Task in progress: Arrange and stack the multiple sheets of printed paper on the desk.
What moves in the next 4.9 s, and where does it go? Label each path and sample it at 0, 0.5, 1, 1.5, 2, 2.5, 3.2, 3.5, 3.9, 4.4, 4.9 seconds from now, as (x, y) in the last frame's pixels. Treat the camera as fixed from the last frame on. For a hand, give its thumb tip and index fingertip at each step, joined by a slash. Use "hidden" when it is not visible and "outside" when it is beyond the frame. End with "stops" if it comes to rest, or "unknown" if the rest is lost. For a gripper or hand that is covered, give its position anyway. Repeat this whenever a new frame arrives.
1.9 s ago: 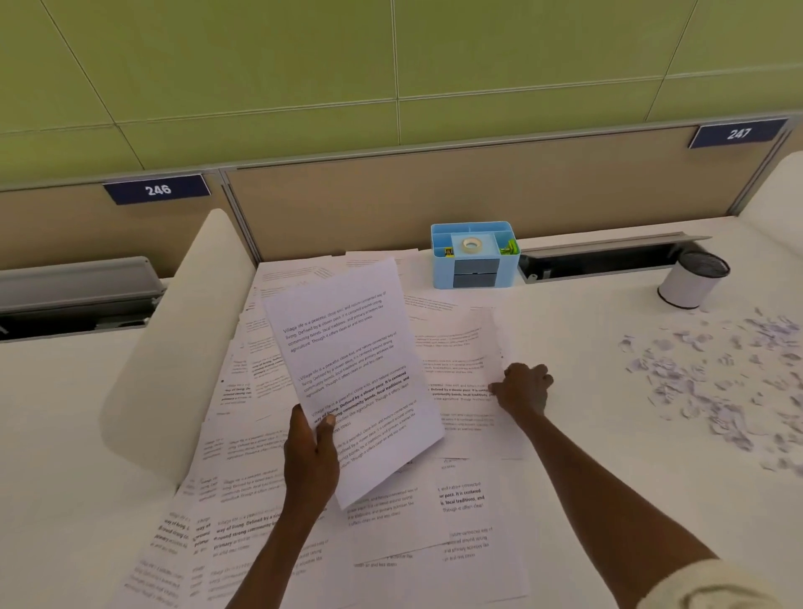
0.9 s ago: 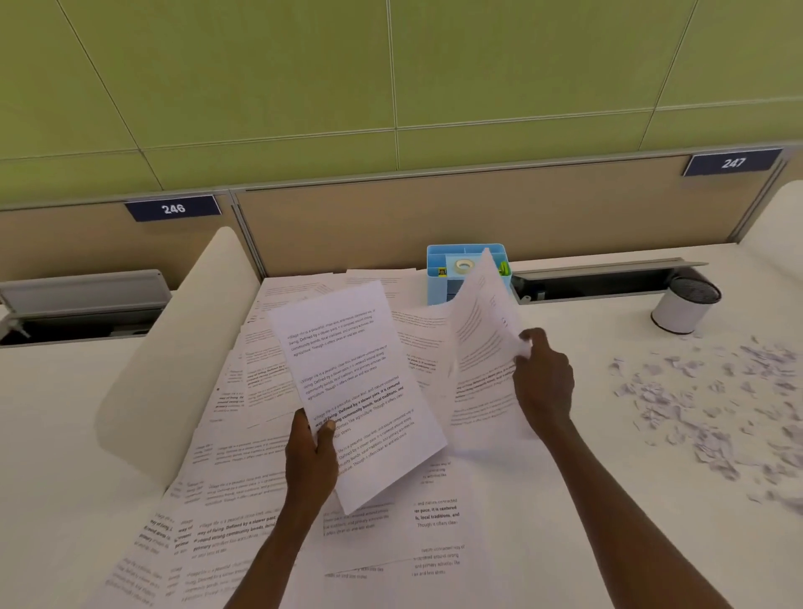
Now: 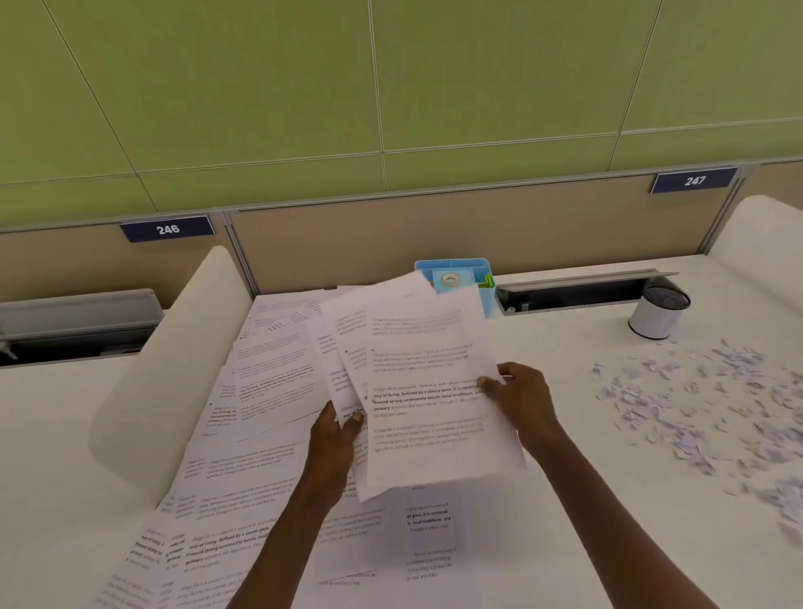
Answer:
stack of printed paper: (370, 396) (419, 401) (413, 362) (409, 385) (400, 390) (345, 371) (310, 388) (315, 387) (328, 387) (339, 383) (345, 387)
first bunch of printed sheets: (433, 387) (431, 407) hidden hidden hidden hidden hidden hidden hidden hidden hidden
second bunch of printed sheets: (420, 521) (420, 521) (420, 521) (420, 521) (420, 521) (420, 521) (461, 493) (472, 481) (472, 457) (477, 449) (474, 441)
left hand: (362, 413)/(364, 395) (367, 406)/(386, 405) (373, 390)/(355, 366) (365, 392)/(351, 375) (367, 421)/(349, 402) (318, 415)/(295, 392) (284, 436)/(263, 412) (292, 436)/(271, 412) (305, 432)/(283, 411) (318, 428)/(296, 404) (321, 429)/(300, 406)
right hand: (480, 380)/(486, 381) (461, 383)/(467, 374) (457, 366)/(464, 350) (445, 383)/(451, 358) (440, 420)/(441, 392) (413, 514)/(450, 440) (441, 465)/(442, 457) (455, 462)/(497, 448) (481, 454)/(526, 435) (480, 433)/(529, 423) (519, 427)/(524, 416)

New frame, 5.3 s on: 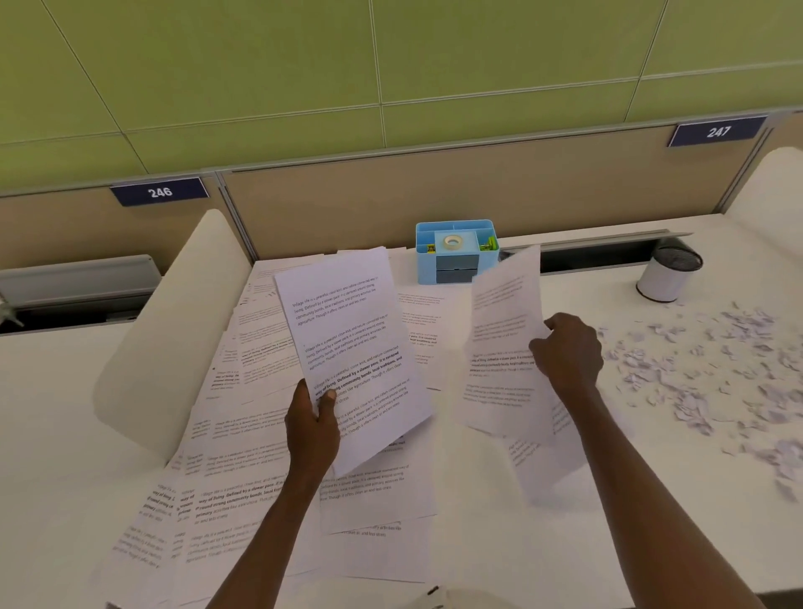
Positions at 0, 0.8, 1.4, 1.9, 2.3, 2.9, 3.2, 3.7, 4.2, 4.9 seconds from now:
stack of printed paper: (355, 357) (352, 372) (379, 382) (423, 372) (420, 318) (411, 346) (408, 357) (389, 344) (305, 324) (332, 335)
second bunch of printed sheets: (508, 358) (434, 290) (431, 346) (425, 367) hidden hidden hidden hidden hidden hidden
third bunch of printed sheets: (376, 483) (376, 483) (376, 483) (376, 483) (376, 483) (376, 483) (376, 483) (376, 483) (376, 461) (453, 457)
left hand: (330, 392)/(313, 371) (356, 385)/(356, 367) (377, 401)/(379, 379) (376, 384)/(387, 376) (369, 358)/(366, 338) (369, 354)/(350, 334) (375, 385)/(355, 365) (350, 384)/(341, 366) (285, 376)/(257, 352) (314, 380)/(282, 356)
right hand: (541, 343)/(543, 336) (490, 296)/(491, 272) (487, 322)/(487, 322) (465, 353)/(464, 347) (472, 324)/(472, 311) (452, 341)/(456, 320) (454, 382)/(453, 360) (436, 390)/(450, 373) (398, 482)/(401, 435) (464, 446)/(505, 423)

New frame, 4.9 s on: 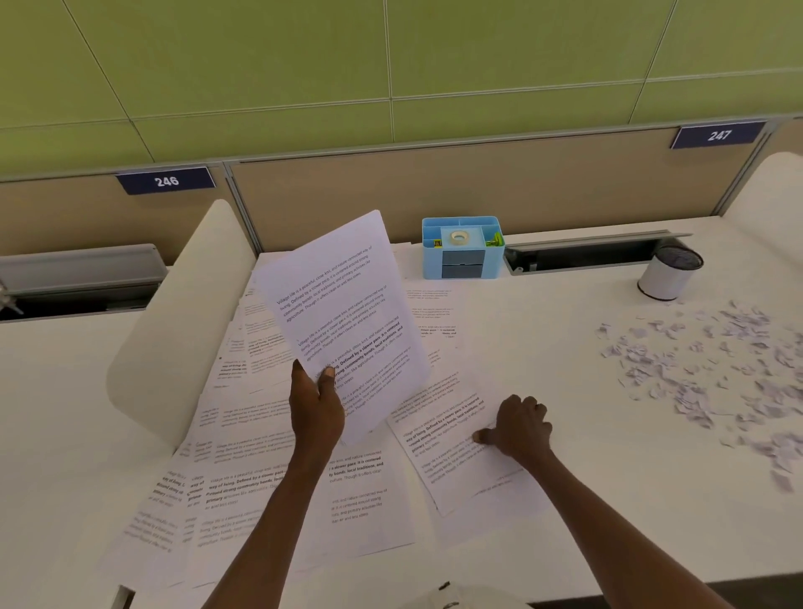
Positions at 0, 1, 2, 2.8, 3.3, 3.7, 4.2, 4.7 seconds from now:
stack of printed paper: (345, 324) (359, 357) (364, 374) (431, 373) (420, 307) (420, 353) (418, 361) (413, 365)
third bunch of printed sheets: (462, 446) (516, 374) (437, 300) (447, 327) (446, 261) hidden hidden hidden
left hand: (327, 368)/(296, 344) (332, 378)/(315, 357) (367, 377)/(365, 355) (384, 371)/(391, 357) (372, 343)/(354, 318) (383, 371)/(367, 350) (384, 390)/(360, 364) (381, 404)/(360, 383)
right hand: (472, 436)/(512, 414) (538, 318)/(536, 327) (501, 296)/(499, 296) (463, 348)/(464, 345) (467, 315)/(470, 300) (460, 354)/(462, 332) (457, 379)/(456, 359) (460, 404)/(454, 382)

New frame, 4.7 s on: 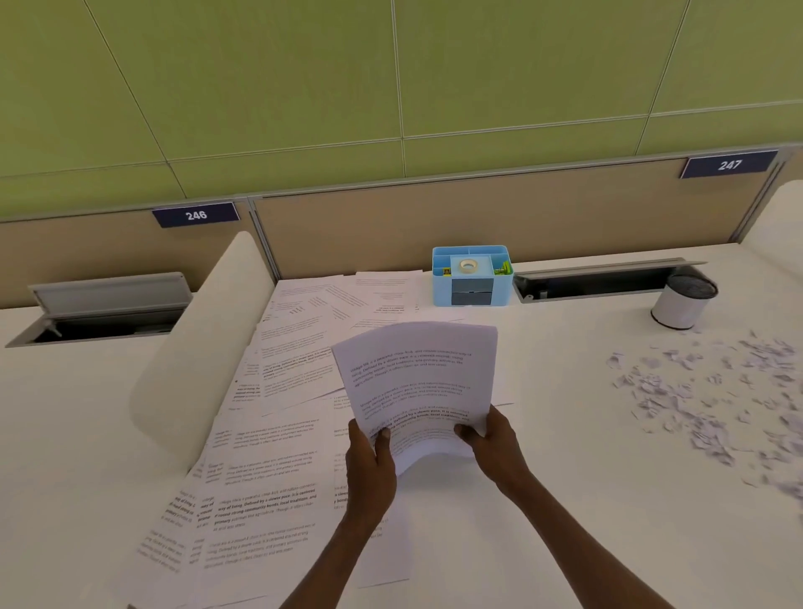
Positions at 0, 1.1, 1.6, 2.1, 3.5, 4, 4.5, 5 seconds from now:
stack of printed paper: (418, 392) (312, 374) (327, 372) (354, 375) (344, 384) (333, 384) (347, 389) (359, 404)
fourth bunch of printed sheets: hidden (447, 364) (498, 399) (496, 420) (439, 411) (441, 405) (449, 363) (479, 296)
left hand: (385, 431)/(365, 409) (279, 416)/(264, 393) (296, 411)/(281, 390) (324, 410)/(306, 386) (314, 418)/(299, 395) (300, 418)/(283, 394) (314, 419)/(299, 397) (327, 427)/(315, 405)
right hand: (464, 433)/(459, 410) (414, 440)/(416, 410) (467, 450)/(481, 460) (492, 434)/(513, 414) (469, 427)/(468, 415) (465, 429)/(477, 425) (484, 354)/(487, 361) (526, 297)/(531, 296)

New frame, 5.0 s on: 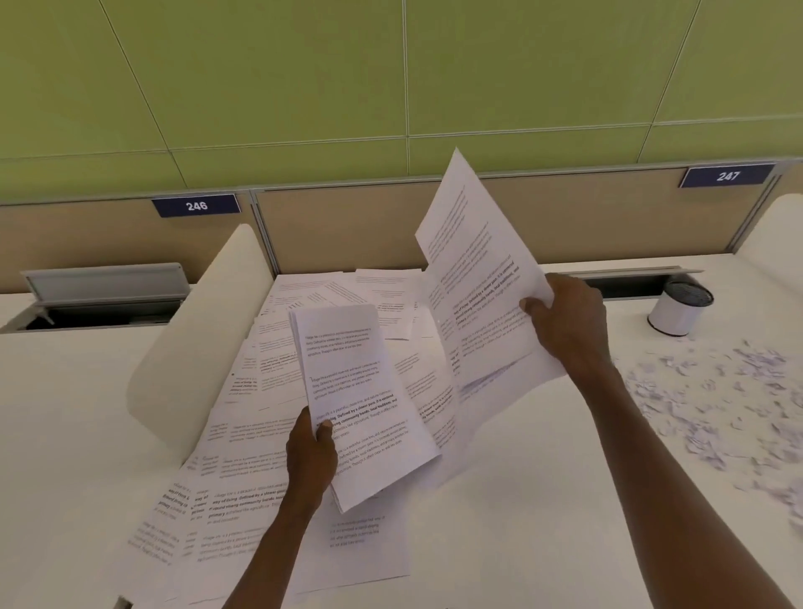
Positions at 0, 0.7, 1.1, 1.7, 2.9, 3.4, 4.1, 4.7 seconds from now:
stack of printed paper: (359, 399) (409, 398) (428, 376) (442, 389) (410, 382) (377, 415) (267, 412) (268, 420)
fourth bunch of printed sheets: (483, 295) (419, 379) (428, 370) hidden hidden hidden hidden hidden
fifth bunch of printed sheets: hidden hidden hidden hidden hidden (447, 402) (431, 407) (362, 471)
left hand: (326, 422)/(314, 400) (369, 407)/(380, 398) (362, 384)/(381, 380) (403, 400)/(385, 380) (378, 409)/(376, 389) (339, 430)/(334, 400) (236, 437)/(229, 409) (228, 441)/(227, 414)
right hand: (531, 297)/(535, 296) (459, 385)/(466, 384) (468, 378)/(471, 367) (472, 395)/(480, 370) (457, 425)/(456, 396) (460, 403)/(469, 413) (456, 422)/(474, 415) (372, 486)/(396, 482)

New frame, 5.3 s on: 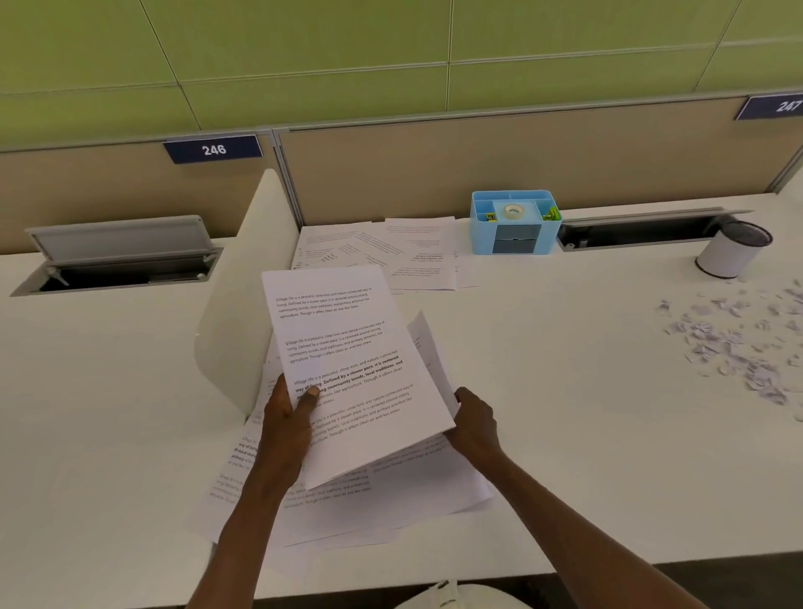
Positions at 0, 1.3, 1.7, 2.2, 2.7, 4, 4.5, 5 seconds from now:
stack of printed paper: (353, 370) (465, 349) (506, 338) (534, 266) (528, 300) (484, 310) (351, 300) (296, 301)
fifth bunch of printed sheets: (433, 421) (497, 317) (506, 307) (541, 247) hidden hidden hidden hidden
left hand: (315, 387)/(313, 362) (438, 360)/(438, 339) (463, 358)/(463, 336) (486, 315)/(468, 289) (486, 312)/(471, 294) (457, 351)/(444, 324) (321, 350)/(306, 323) (273, 351)/(258, 327)
right hand: (446, 421)/(453, 413) (538, 327)/(543, 316) (535, 353)/(531, 335) (561, 304)/(571, 284) (563, 304)/(568, 282) (526, 348)/(528, 326) (420, 406)/(423, 392) (325, 500)/(310, 473)

